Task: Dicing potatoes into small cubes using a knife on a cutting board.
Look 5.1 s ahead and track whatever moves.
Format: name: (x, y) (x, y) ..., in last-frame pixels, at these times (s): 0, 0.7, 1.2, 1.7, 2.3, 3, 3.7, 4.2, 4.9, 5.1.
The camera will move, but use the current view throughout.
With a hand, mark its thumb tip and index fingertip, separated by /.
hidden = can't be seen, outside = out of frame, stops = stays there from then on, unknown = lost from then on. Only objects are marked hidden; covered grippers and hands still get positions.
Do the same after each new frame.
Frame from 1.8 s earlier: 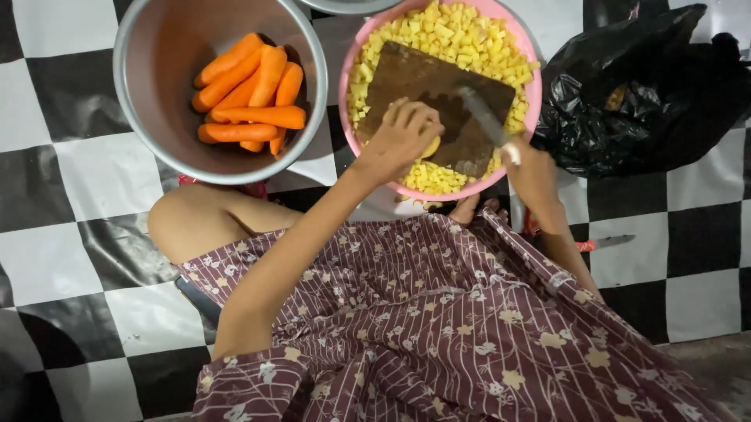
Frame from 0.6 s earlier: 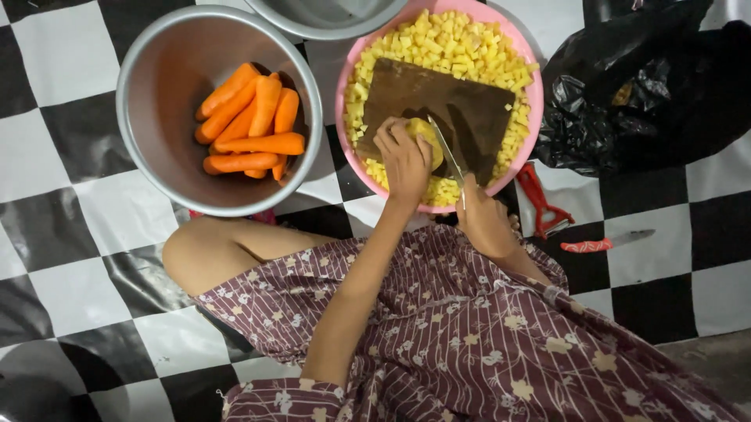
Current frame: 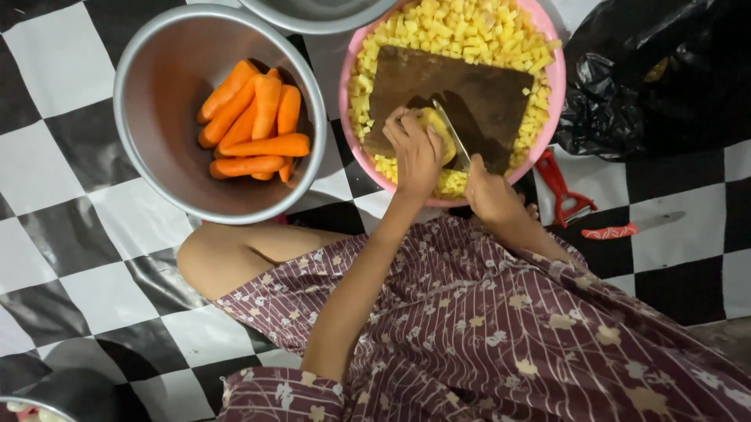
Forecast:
white-handled kitchen knife: (456, 138) (445, 135) (436, 140) (444, 156) (440, 154) (437, 157) (438, 147) (449, 153) (442, 138) (433, 137)
peeled potato: (435, 136) (423, 130) (417, 138) (412, 138) (411, 138) (408, 138) (407, 127) stops
left hand: (431, 127)/(422, 113) (433, 133)/(412, 112) (415, 130)/(402, 125) (407, 130)/(398, 122) (405, 132)/(399, 124) (407, 133)/(402, 124) stops
right hand: (471, 188)/(475, 165) (465, 192)/(466, 166) (454, 191)/(454, 169) (450, 193)/(459, 172) (455, 194)/(461, 185) (440, 184)/(447, 173) (453, 186)/(459, 179) (464, 194)/(471, 177) (456, 177)/(467, 161) (445, 169)/(451, 146)

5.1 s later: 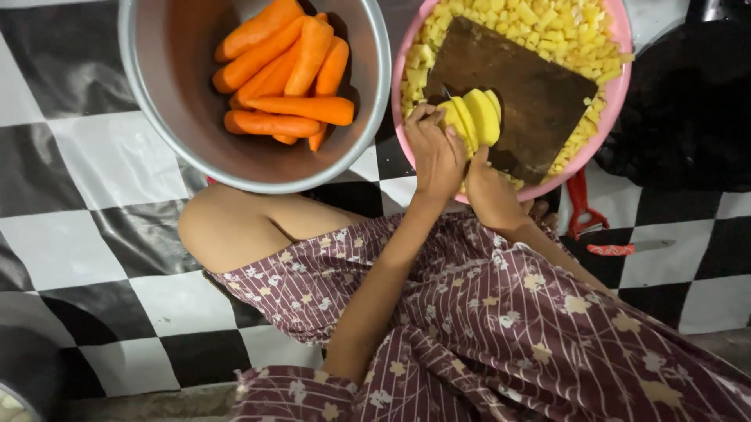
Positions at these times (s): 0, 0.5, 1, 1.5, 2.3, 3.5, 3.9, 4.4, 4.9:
white-handled kitchen knife: (467, 138) (482, 132) (463, 132) (477, 142) (462, 126) (462, 126) (469, 128) (465, 137) (451, 107)
peeled potato: (451, 127) (450, 121) (446, 120) (447, 120) (443, 122) (439, 119) stops
left hand: (452, 126)/(447, 114) (448, 118)/(444, 110) (446, 117)/(440, 106) (444, 118)/(437, 105) (446, 121)/(436, 106) (444, 117)/(430, 101) stops
right hand: (473, 174)/(484, 151) (491, 177)/(504, 165) (477, 173)/(480, 126) (487, 188)/(494, 175) (469, 171)/(479, 161) (462, 165)/(479, 145) (482, 183)/(491, 162) (476, 195)/(489, 177) (462, 165)/(480, 148)

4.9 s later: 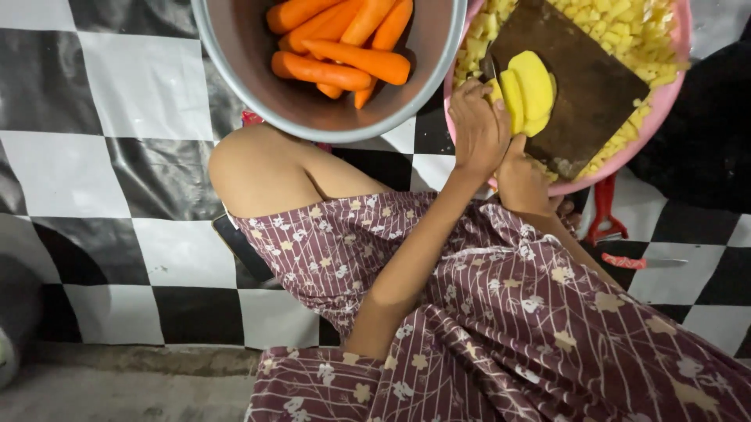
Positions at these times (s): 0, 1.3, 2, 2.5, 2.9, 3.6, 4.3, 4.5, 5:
white-handled kitchen knife: (500, 100) (509, 132) (498, 121) (516, 113) (514, 115) (514, 131) (510, 118) (508, 115) (499, 111)
right hand: (500, 161)/(523, 145) (520, 191)/(533, 183) (505, 162)/(529, 140) (520, 166)/(536, 152) (518, 165)/(543, 116) (522, 183)/(533, 167) (518, 178)/(528, 158) (512, 171)/(523, 157) (510, 159)/(522, 140)

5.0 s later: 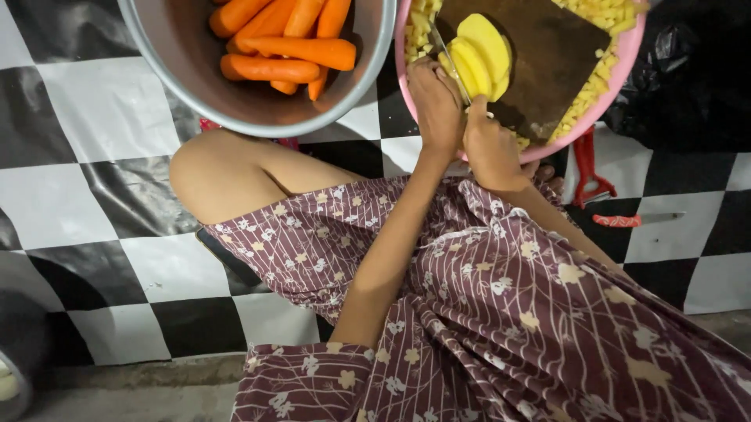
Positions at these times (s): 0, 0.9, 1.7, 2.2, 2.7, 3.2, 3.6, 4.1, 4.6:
white-handled kitchen knife: (456, 75) (515, 64) (489, 82) (504, 78) (510, 76) (521, 73) (527, 70) (528, 76) (526, 81)
peeled potato: (445, 73) (455, 66) (445, 66) (453, 55) (469, 75) (474, 73) (474, 74) stops
stack of potato slices: (482, 56) (478, 51) (482, 53) (512, 40) (518, 38) stops
left hand: (441, 71)/(438, 65) (491, 68)/(434, 50) (470, 85)/(430, 52) (455, 85)/(444, 41) (441, 101)/(463, 45) (447, 70)/(466, 46) (471, 71)/(485, 50) (461, 79)/(480, 50) (452, 90)/(482, 53)
right hand: (475, 124)/(485, 102) (508, 121)/(523, 110) (501, 139)/(511, 123) (508, 123)/(519, 101) (524, 122)/(535, 106) (538, 119)/(548, 100) (544, 120)/(555, 105) (539, 125)/(550, 111) (537, 125)/(548, 110)

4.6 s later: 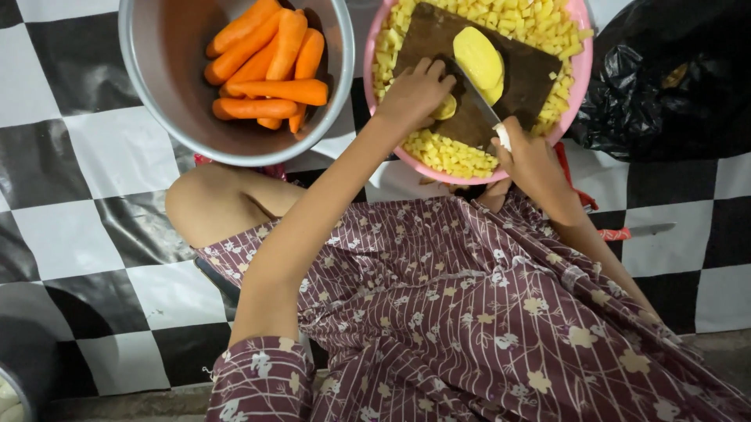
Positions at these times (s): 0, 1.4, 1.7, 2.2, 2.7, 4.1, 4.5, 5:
white-handled kitchen knife: (483, 104) (459, 125) (455, 118) (457, 112) (443, 104) (453, 115) (454, 116) (465, 124)
peeled potato: (439, 105) (420, 98) (419, 100) (418, 101) (416, 100) (418, 99) (420, 101) (420, 106)
left hand: (421, 116)/(444, 80) (436, 125)/(399, 88) (433, 115)/(399, 88) (429, 119)/(399, 97) (417, 125)/(398, 102) (425, 111)/(414, 85) (427, 113)/(414, 85) (432, 116)/(415, 95)
right hand: (499, 144)/(507, 130) (477, 173)/(478, 144) (470, 166)/(472, 140) (473, 161)/(477, 137) (471, 149)/(468, 125) (475, 163)/(478, 144) (478, 165)/(480, 145) (489, 173)/(490, 145)

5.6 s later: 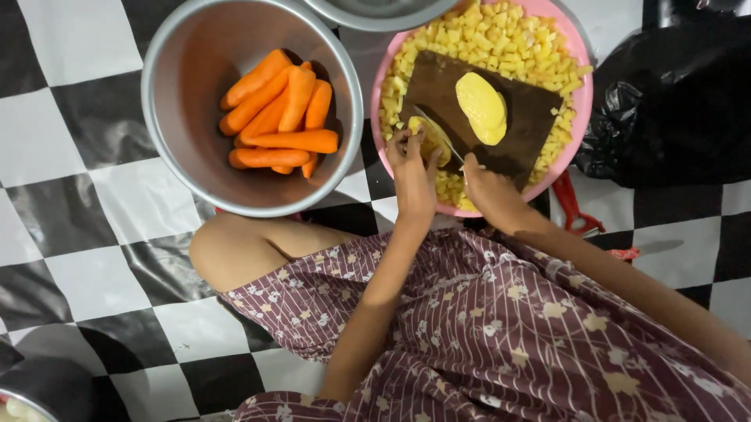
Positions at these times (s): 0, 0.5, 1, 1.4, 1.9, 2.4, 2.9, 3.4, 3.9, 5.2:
white-handled kitchen knife: (446, 142) (440, 141) (450, 145) (452, 153) (439, 142) (434, 143) (440, 150) (446, 145) (440, 142) (450, 158)
right hand: (467, 182)/(467, 175) (465, 186)/(459, 154) (472, 187)/(472, 163) (471, 194)/(476, 184) (464, 179)/(459, 167) (463, 176)/(458, 171) (462, 186)/(453, 157) (471, 184)/(470, 161) (459, 180)/(459, 159) (473, 196)/(477, 181)

